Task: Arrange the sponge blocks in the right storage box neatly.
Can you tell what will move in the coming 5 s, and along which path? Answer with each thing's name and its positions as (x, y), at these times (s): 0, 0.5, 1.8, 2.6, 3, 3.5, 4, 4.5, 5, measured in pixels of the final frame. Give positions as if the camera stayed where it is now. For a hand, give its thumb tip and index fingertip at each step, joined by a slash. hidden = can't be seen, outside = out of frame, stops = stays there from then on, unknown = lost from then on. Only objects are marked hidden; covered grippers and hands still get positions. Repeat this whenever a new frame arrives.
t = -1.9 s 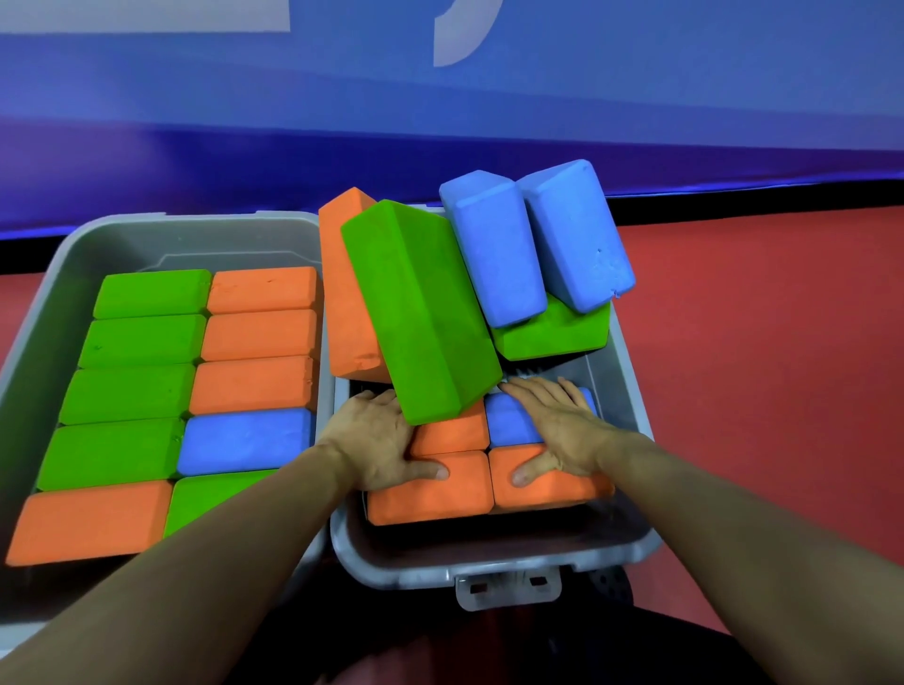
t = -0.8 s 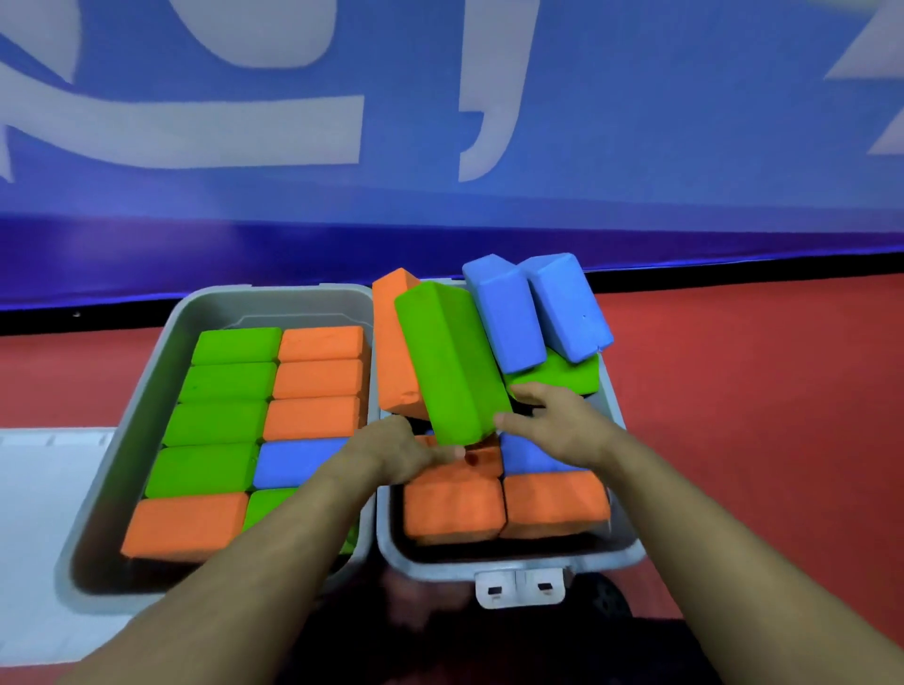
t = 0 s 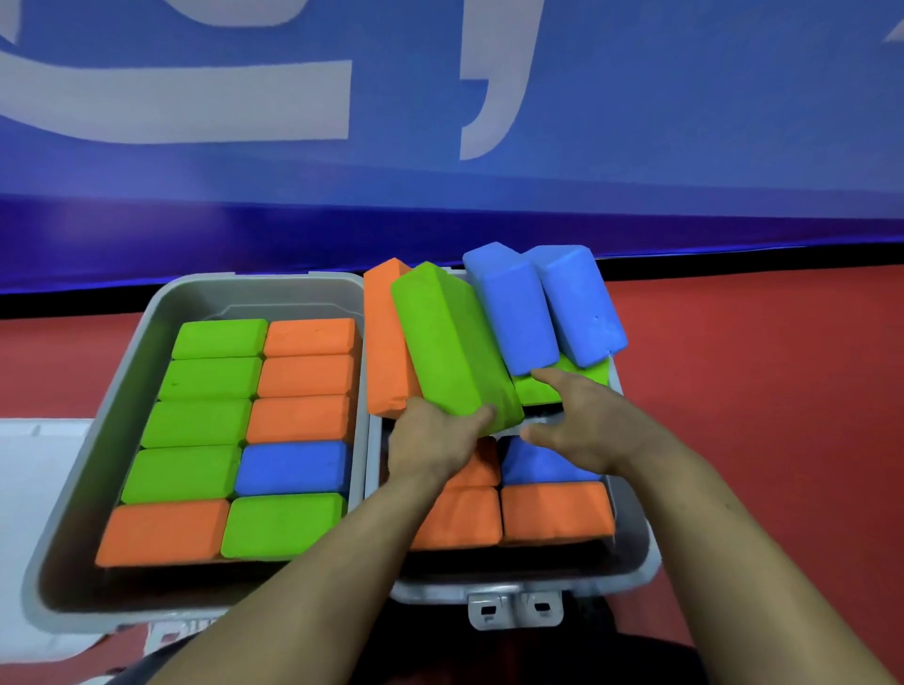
green sponge block: (455, 347) (410, 288) (532, 319) (638, 422) (616, 427) (604, 419) (603, 431) (579, 494) (601, 578)
blue sponge block: (511, 308) (511, 308) (511, 308) (511, 308) (511, 308) (511, 308) (511, 308) (500, 320) (455, 317)
left hand: (501, 401)/(449, 417) (392, 287)/(382, 326) (412, 369)/(393, 339) (483, 316)/(525, 359) (464, 315)/(518, 353) (464, 317)/(498, 371) (492, 334)/(496, 342) (519, 306)/(464, 295) (435, 292)/(380, 280)
right hand: (523, 428)/(531, 366) (510, 402)/(519, 338) (564, 316)/(609, 238) (653, 472)/(636, 363) (638, 483)/(622, 375) (611, 470)/(610, 378) (612, 482)/(612, 385) (608, 428)/(613, 420) (584, 420)/(622, 444)

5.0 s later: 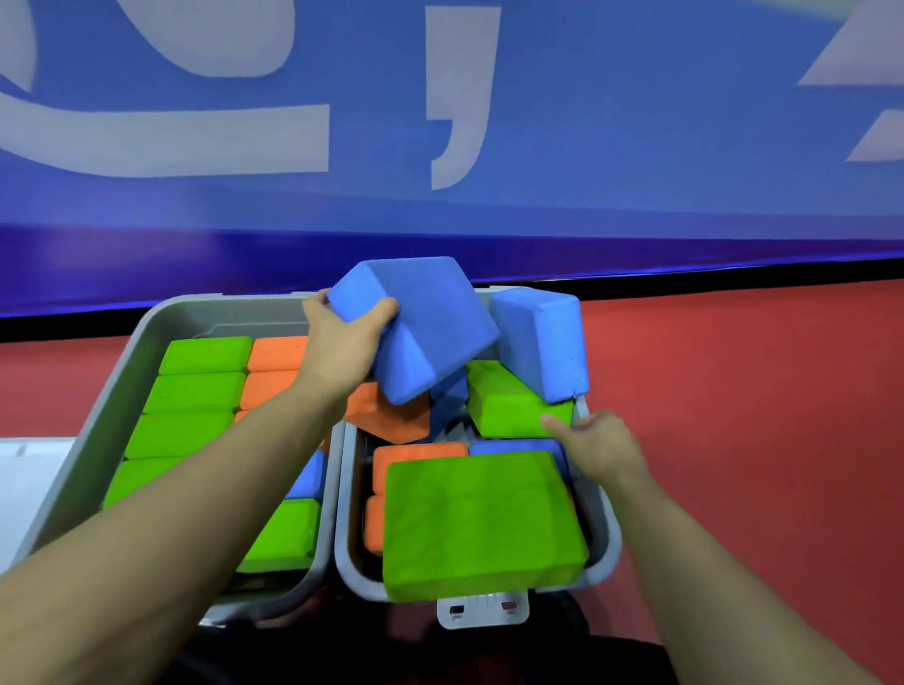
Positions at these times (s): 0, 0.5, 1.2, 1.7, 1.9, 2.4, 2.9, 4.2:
blue sponge block: (415, 325) (361, 348) (343, 337) (404, 445) (412, 443) (424, 439) (427, 432) (437, 411)
blue sponge block: (541, 340) (518, 331) (458, 523) (465, 576) stops
green sponge block: (514, 400) (514, 400) (514, 400) (514, 400) (514, 400) (522, 364) (511, 362) (520, 374)
left hand: (394, 301)/(346, 292) (318, 327)/(308, 334) (272, 319)/(295, 328) (315, 420)/(344, 429) (373, 390)/(358, 412) (498, 400)/(468, 359) (494, 410)/(468, 385) (500, 401)/(473, 363)
right hand: (541, 421)/(577, 442) (526, 359)/(574, 341) (533, 483)/(540, 494) (522, 391)/(535, 418) (526, 379)/(535, 420) (549, 386)/(586, 399) (520, 361)/(549, 338) (483, 391)/(495, 394)

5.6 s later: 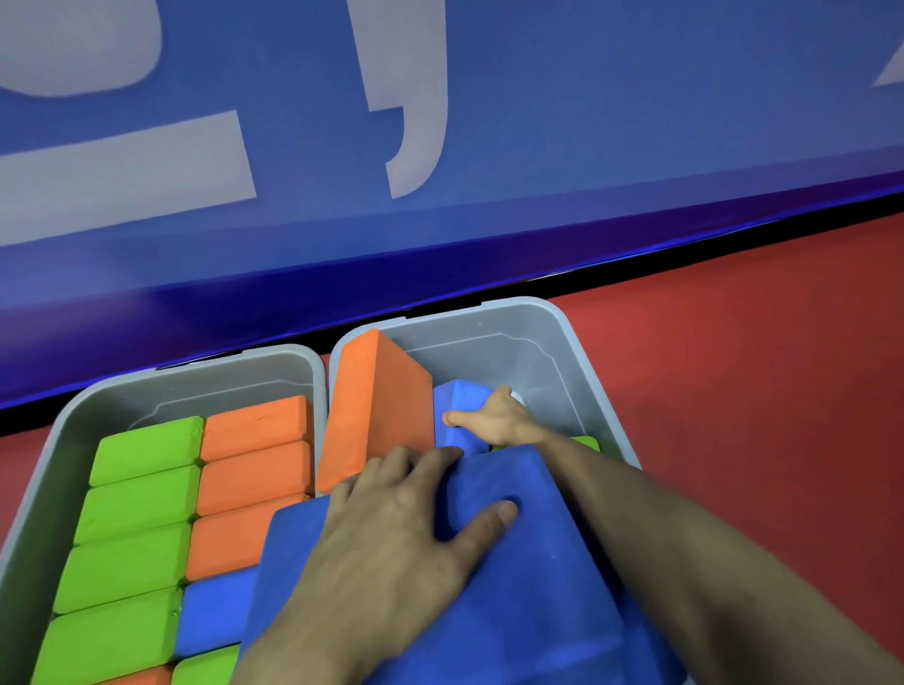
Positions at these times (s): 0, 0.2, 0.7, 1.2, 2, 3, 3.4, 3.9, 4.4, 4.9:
orange sponge block: (374, 404) (374, 404) (365, 391) (337, 386) (308, 366) (365, 397) (348, 375) (370, 411) (413, 445) (437, 453)
blue sponge block: (452, 572) (471, 565) (431, 556) (431, 556) (431, 556) (400, 543) (434, 520) (529, 397) (526, 376) (537, 377)
blue sponge block: (460, 414) (469, 407) (475, 388) (442, 369) (471, 350) (447, 427) stops
left hand: (510, 503)/(466, 445) (444, 483)/(411, 453) (359, 459)/(302, 458) (302, 435)/(295, 479) (311, 403)/(195, 365) (350, 421)/(291, 338) (323, 405)/(255, 325) (354, 438)/(295, 343) (409, 462)/(396, 358) (427, 475)/(446, 367)
right hand: (444, 418)/(496, 403) (458, 397)/(508, 394) (492, 357)/(513, 379) (461, 342)/(480, 336) (479, 356)/(501, 301) (473, 548)/(428, 463) (498, 541)/(483, 444) (559, 418)/(580, 382) (556, 402)/(575, 384) (577, 407)/(585, 378)

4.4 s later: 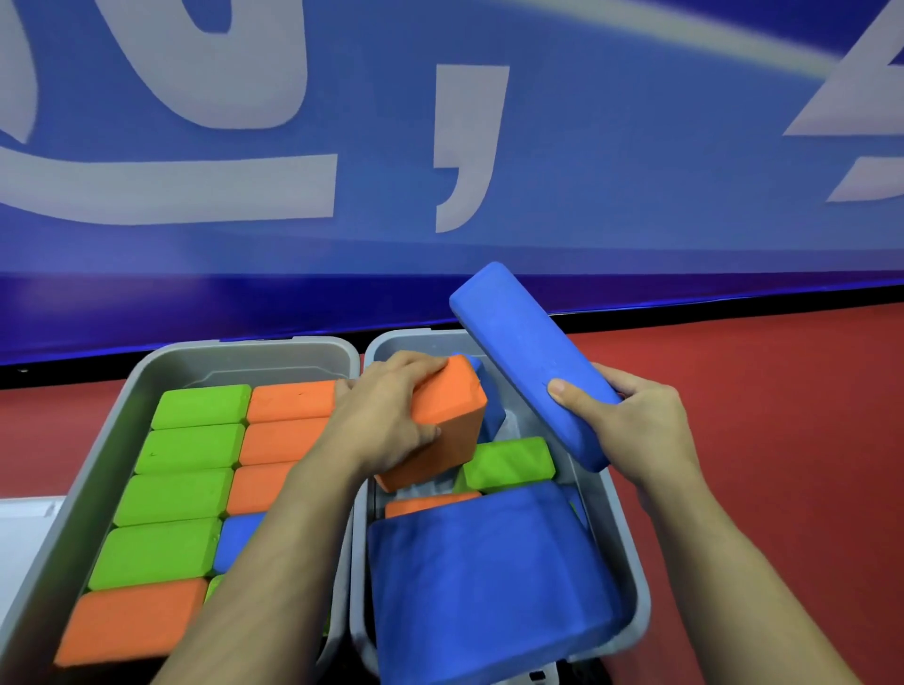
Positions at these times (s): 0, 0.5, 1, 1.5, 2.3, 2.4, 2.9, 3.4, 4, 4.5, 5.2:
orange sponge block: (435, 421) (459, 428) (451, 433) (445, 434) (413, 385) (389, 351) (404, 343) (454, 357) (435, 359) (443, 359) (452, 365)
blue sponge block: (534, 364) (543, 368) (544, 361) (538, 371) (596, 385) (572, 421) (409, 536) stops
left hand: (439, 423)/(439, 347) (452, 433)/(474, 359) (446, 453)/(454, 372) (446, 441)/(460, 366) (412, 408)/(380, 328) (389, 376)/(346, 302) (402, 366)/(358, 285) (461, 394)/(422, 315) (445, 395)/(400, 321) (455, 398)/(416, 320) (460, 402)/(428, 323)
right hand: (551, 386)/(565, 375) (565, 387)/(573, 375) (562, 380)/(575, 370) (561, 387)/(573, 383) (635, 419)/(644, 374) (632, 461)/(626, 399) (488, 555)/(467, 489) (519, 418)/(511, 430) (496, 482)/(486, 450) (500, 469)/(494, 435) (506, 399)/(498, 394)

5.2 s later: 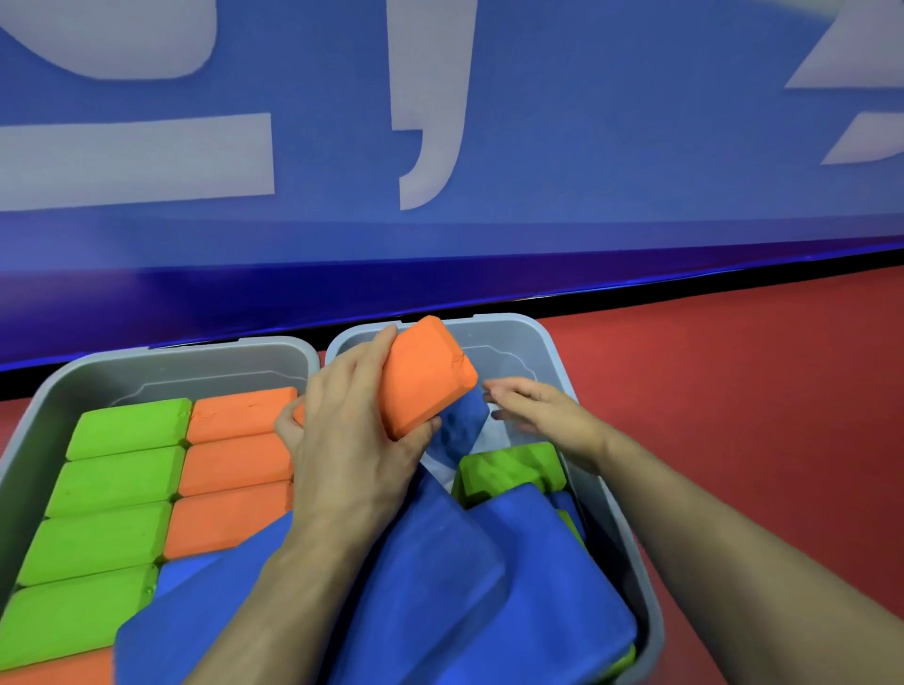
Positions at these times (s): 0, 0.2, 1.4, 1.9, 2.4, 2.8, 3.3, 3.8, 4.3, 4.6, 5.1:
orange sponge block: (422, 376) (414, 373) (404, 436) (422, 475) (424, 489) (421, 491) (412, 489) stops
blue sponge block: (381, 593) (381, 593) (579, 344) (589, 347) (570, 348) (573, 346) (624, 360) (628, 346) (604, 345) (606, 343) (607, 334)
blue sponge block: (462, 422) (462, 422) (462, 422) (462, 422) (462, 422) (462, 422) (471, 392) (437, 411) (422, 436) (423, 436) (405, 440)
left hand: (435, 419)/(389, 322) (430, 417)/(380, 320) (414, 452)/(395, 350) (428, 511)/(430, 426) (441, 489)/(427, 452) (438, 485)/(420, 443) (458, 396)/(408, 365) (423, 430)/(414, 375) (413, 451)/(414, 410) (420, 437)/(410, 400) (382, 524)/(323, 597)
right hand: (491, 404)/(481, 396) (415, 480)/(447, 506) (614, 349)/(706, 354) (623, 345)/(710, 355) (598, 342)/(680, 347) (598, 339)/(674, 342) (642, 361)/(742, 364) (643, 336)/(716, 357) (623, 342)/(703, 353) (626, 338)/(708, 346) (606, 333)/(694, 350)

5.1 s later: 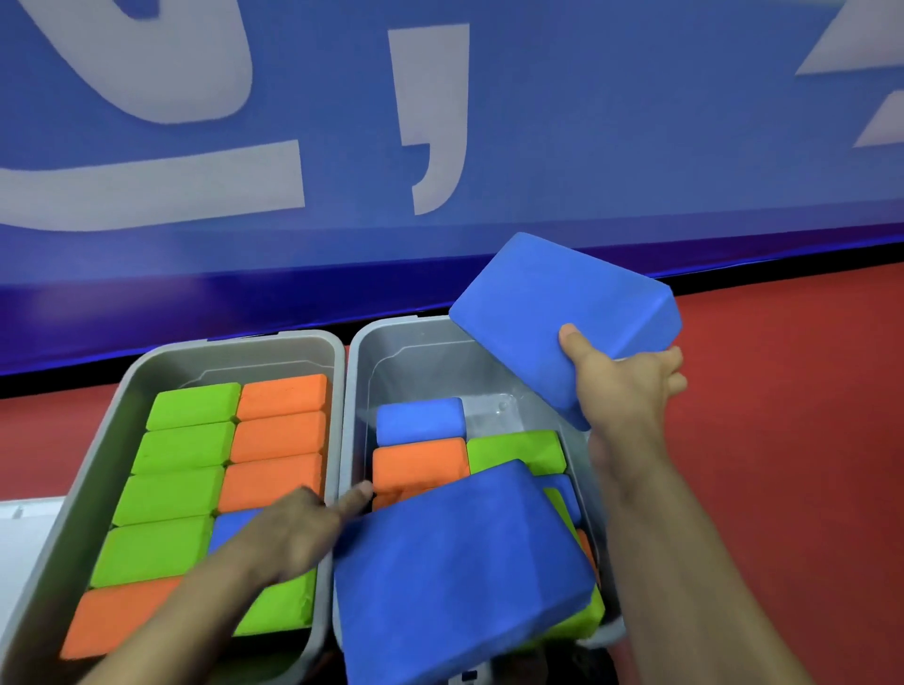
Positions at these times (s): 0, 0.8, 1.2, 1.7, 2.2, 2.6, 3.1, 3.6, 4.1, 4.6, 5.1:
green sponge block: (576, 616) (576, 616) (576, 616) (576, 616) (576, 616) (576, 616) (576, 616) (576, 616) (483, 556) (422, 461) (403, 448)
blue sponge block: (565, 322) (545, 313) (496, 365) (474, 347) (482, 393) (483, 412) (473, 404) stops
blue sponge block: (460, 569) (417, 488) (324, 353) (322, 349) (321, 354) (345, 360) (379, 373) (474, 307) (492, 363) (496, 377) (446, 375)
left hand: (378, 480)/(330, 535) (355, 431)/(327, 437) (272, 345)/(181, 304) (270, 337)/(181, 293) (279, 342)/(193, 296) (310, 347)/(229, 297) (311, 353)/(263, 316) (361, 426)/(339, 403) (445, 548)/(425, 545) (409, 451)/(369, 469) (405, 426)/(362, 427)
right hand: (569, 322)/(661, 337) (573, 307)/(645, 293) (517, 381)/(549, 314) (509, 361)/(497, 297) (497, 410)/(488, 354) (486, 431)/(486, 384) (453, 323)/(447, 321) (457, 309)/(453, 243) (469, 377)/(466, 327) (461, 382)/(458, 358) (432, 373)/(437, 358)

